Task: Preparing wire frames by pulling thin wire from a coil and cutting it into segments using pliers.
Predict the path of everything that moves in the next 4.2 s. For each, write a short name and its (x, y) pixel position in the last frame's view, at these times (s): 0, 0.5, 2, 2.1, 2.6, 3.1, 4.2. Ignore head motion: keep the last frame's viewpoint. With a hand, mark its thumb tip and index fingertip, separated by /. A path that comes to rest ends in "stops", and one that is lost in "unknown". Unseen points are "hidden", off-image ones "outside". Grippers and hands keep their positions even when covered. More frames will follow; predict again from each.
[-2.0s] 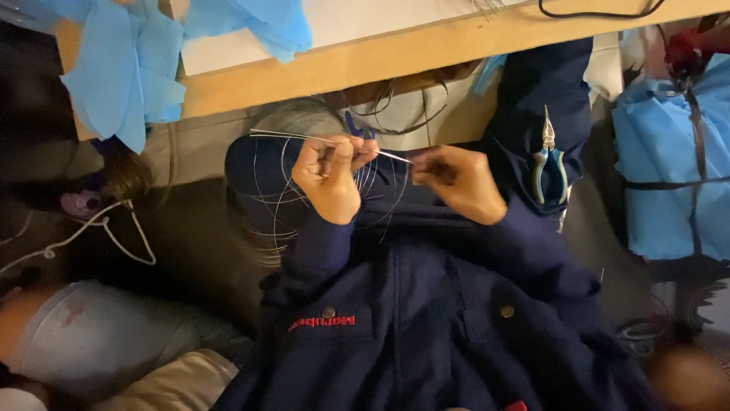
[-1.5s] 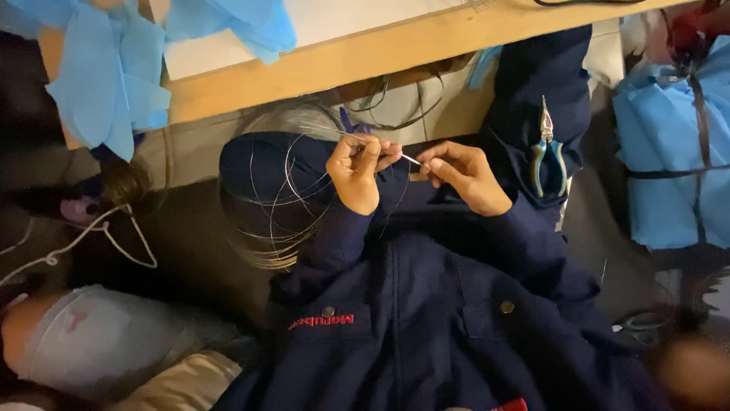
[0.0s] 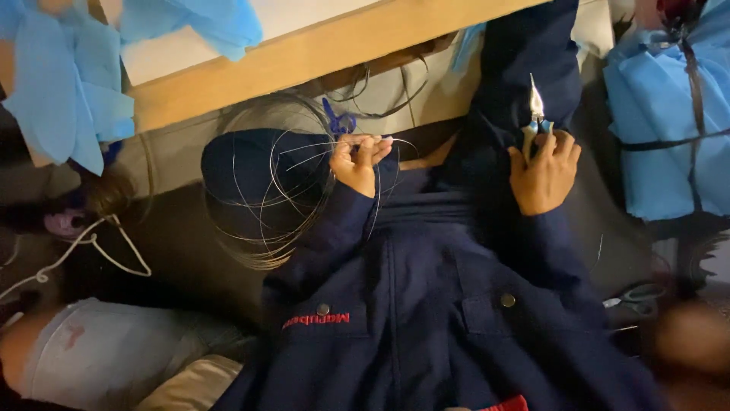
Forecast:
needle-nose pliers with blue and cream handles: (537, 123) (481, 167) (402, 166) (402, 166) (404, 166) (407, 167) (434, 174)
small bunch of straight wire segments: (336, 146) (334, 157) (329, 169) (329, 170) (332, 170) (336, 170) (398, 128)
left hand: (368, 138)/(372, 142) (366, 144)/(369, 150) (359, 152)/(363, 156) (359, 153)/(363, 156) (362, 156)/(365, 158) (367, 155)/(368, 159) (421, 156)/(426, 144)
right hand: (504, 153)/(535, 146) (480, 198)/(483, 189) (403, 199)/(400, 191) (401, 197)/(400, 191) (387, 192)/(400, 194) (393, 187)/(403, 195) (430, 208)/(433, 189)

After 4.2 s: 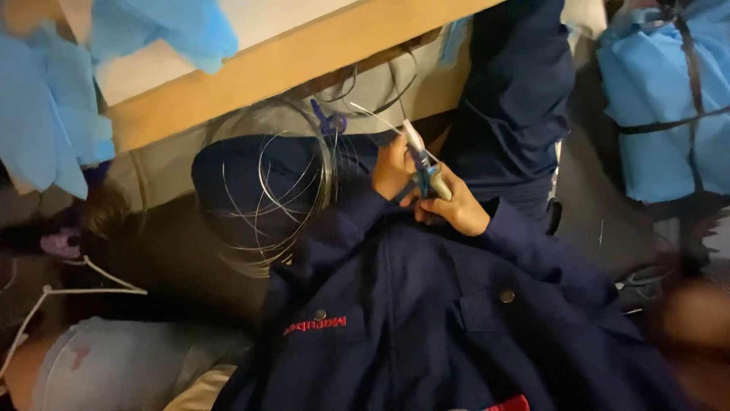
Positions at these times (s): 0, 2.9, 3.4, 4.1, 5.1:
needle-nose pliers with blue and cream handles: (424, 169) (526, 100) stops
coil of thin silver wire: (268, 185) (268, 185) (268, 185) (258, 163) (259, 160)
thin straight wire lengths: hidden hidden (395, 117) (395, 107) (370, 132)
left hand: (411, 150)/(415, 137) (400, 130)/(404, 133) (371, 115)/(373, 114) (277, 190)/(282, 185) (258, 170)/(253, 174)
right hand: (422, 204)/(424, 184) outside (391, 151)/(392, 140) (387, 140)/(387, 138) (359, 167)/(363, 159)

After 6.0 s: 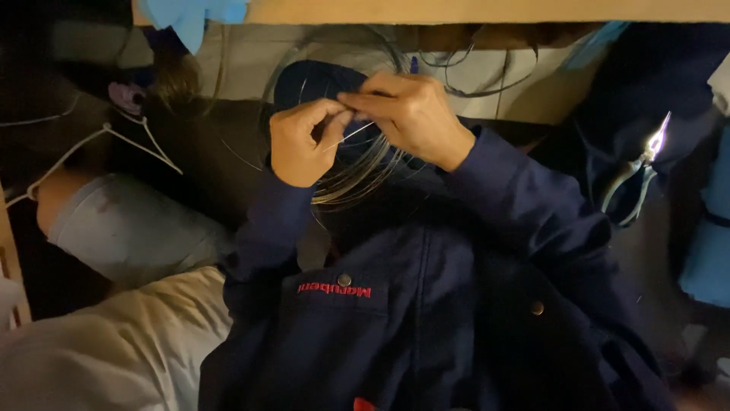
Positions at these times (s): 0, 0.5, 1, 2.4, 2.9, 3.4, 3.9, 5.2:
thin straight wire lengths: (360, 129) (471, 66) (509, 75) (477, 216) (483, 220) (489, 217) hidden hidden
left hand: (345, 118)/(343, 118) (293, 128)/(298, 127) (398, 124)/(393, 133) (399, 42)/(388, 9) (390, 23)/(392, 0) (401, 18)/(402, 3) (464, 52)/(454, 3) (574, 6)/outside
right hand: (369, 105)/(350, 98) (457, 53)/(446, 38) (446, 92)/(430, 100) (456, 153)/(451, 156) (462, 155)/(453, 157) (464, 150)/(456, 155) (478, 136)/(475, 140) (694, 88)/(702, 32)

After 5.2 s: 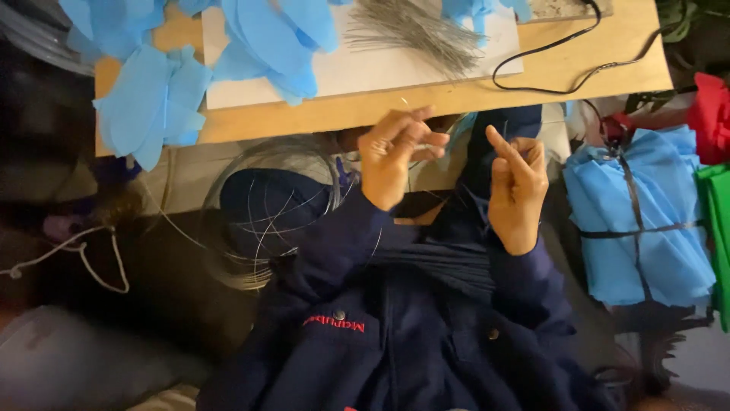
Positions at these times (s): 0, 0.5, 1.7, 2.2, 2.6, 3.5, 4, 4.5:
thin straight wire lengths: hidden (475, 137) (465, 143) (459, 145) (461, 147) (423, 153) (412, 160) (395, 172)
left hand: (417, 123)/(424, 106) (473, 141)/(477, 133) (465, 147)/(469, 142) (468, 154)/(468, 150) (468, 157)/(471, 150) (410, 139)/(414, 140) (459, 175)/(453, 175) (411, 170)/(413, 175)
right hand: (499, 157)/(488, 129) (476, 147)/(482, 145) (472, 154)/(467, 150) (462, 160)/(459, 159) (462, 158)/(462, 158) (453, 177)/(450, 174) (457, 179)/(452, 176) (496, 239)/(520, 237)

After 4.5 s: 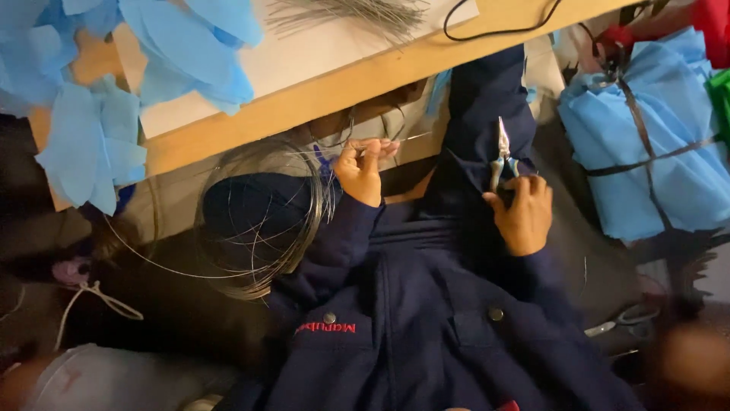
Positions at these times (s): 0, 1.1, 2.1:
needle-nose pliers with blue and cream handles: (504, 162) (414, 181) (407, 176)
thin straight wire lengths: (359, 146) (337, 176) (333, 177)
left hand: (376, 141)/(381, 146) (364, 161)/(367, 165) (368, 169)/(365, 172)
right hand: (484, 195)/(508, 189) (416, 213)/(407, 198) (413, 206)/(405, 195)

